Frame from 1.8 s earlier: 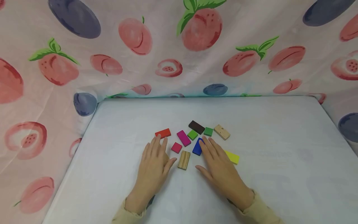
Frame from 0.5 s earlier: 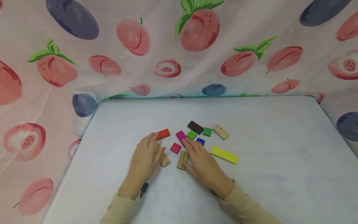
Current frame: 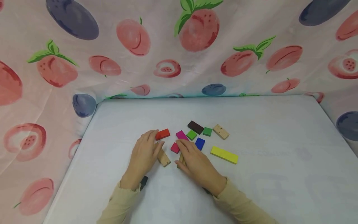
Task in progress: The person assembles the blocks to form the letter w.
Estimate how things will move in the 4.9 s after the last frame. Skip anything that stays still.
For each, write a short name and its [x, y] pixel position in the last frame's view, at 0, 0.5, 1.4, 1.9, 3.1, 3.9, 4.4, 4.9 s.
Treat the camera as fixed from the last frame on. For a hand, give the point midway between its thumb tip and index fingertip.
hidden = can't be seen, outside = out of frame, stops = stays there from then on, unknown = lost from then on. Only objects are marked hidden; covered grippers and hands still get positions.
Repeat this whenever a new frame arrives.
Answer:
right hand: [178, 153] [172, 153] [163, 152] [161, 154] stops

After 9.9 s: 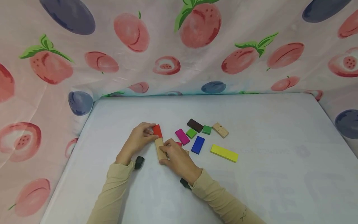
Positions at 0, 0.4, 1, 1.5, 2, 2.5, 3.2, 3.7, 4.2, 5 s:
left hand: [159, 131] [158, 131] [158, 131] [158, 131] [158, 131] [158, 132] [159, 137] [162, 142] [164, 144] unknown
right hand: [161, 155] [162, 156] [162, 155] [162, 155] [163, 156] [165, 153] [173, 149] [177, 148] stops

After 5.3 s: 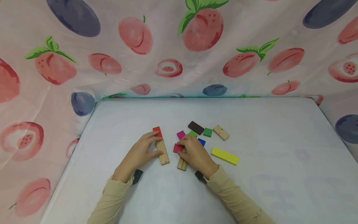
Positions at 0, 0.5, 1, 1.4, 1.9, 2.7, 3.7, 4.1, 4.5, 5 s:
pink square block: [178, 148] [176, 149] [174, 153] [173, 158] [173, 163] [172, 167] stops
right hand: [179, 150] [177, 151] [176, 156] [175, 160] [174, 164] [173, 168] [172, 168] [173, 165] [177, 160] [181, 159]

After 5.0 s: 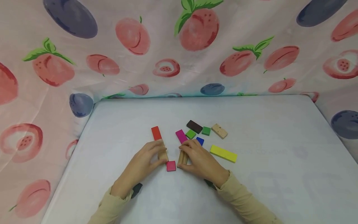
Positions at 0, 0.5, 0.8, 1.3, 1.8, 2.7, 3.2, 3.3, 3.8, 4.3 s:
striped wooden block: [183, 159] [183, 160] [183, 160] [183, 160] [183, 160] [181, 155] [180, 153] [179, 153] stops
left hand: [168, 156] [171, 164] [172, 166] stops

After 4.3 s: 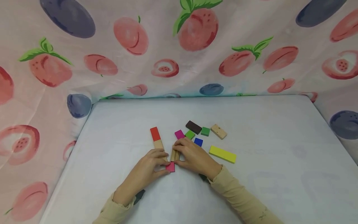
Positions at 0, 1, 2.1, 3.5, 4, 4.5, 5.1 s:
left hand: [171, 168] [171, 168] [178, 161] stops
right hand: [175, 156] [177, 152] [182, 140] [180, 139] [179, 137] stops

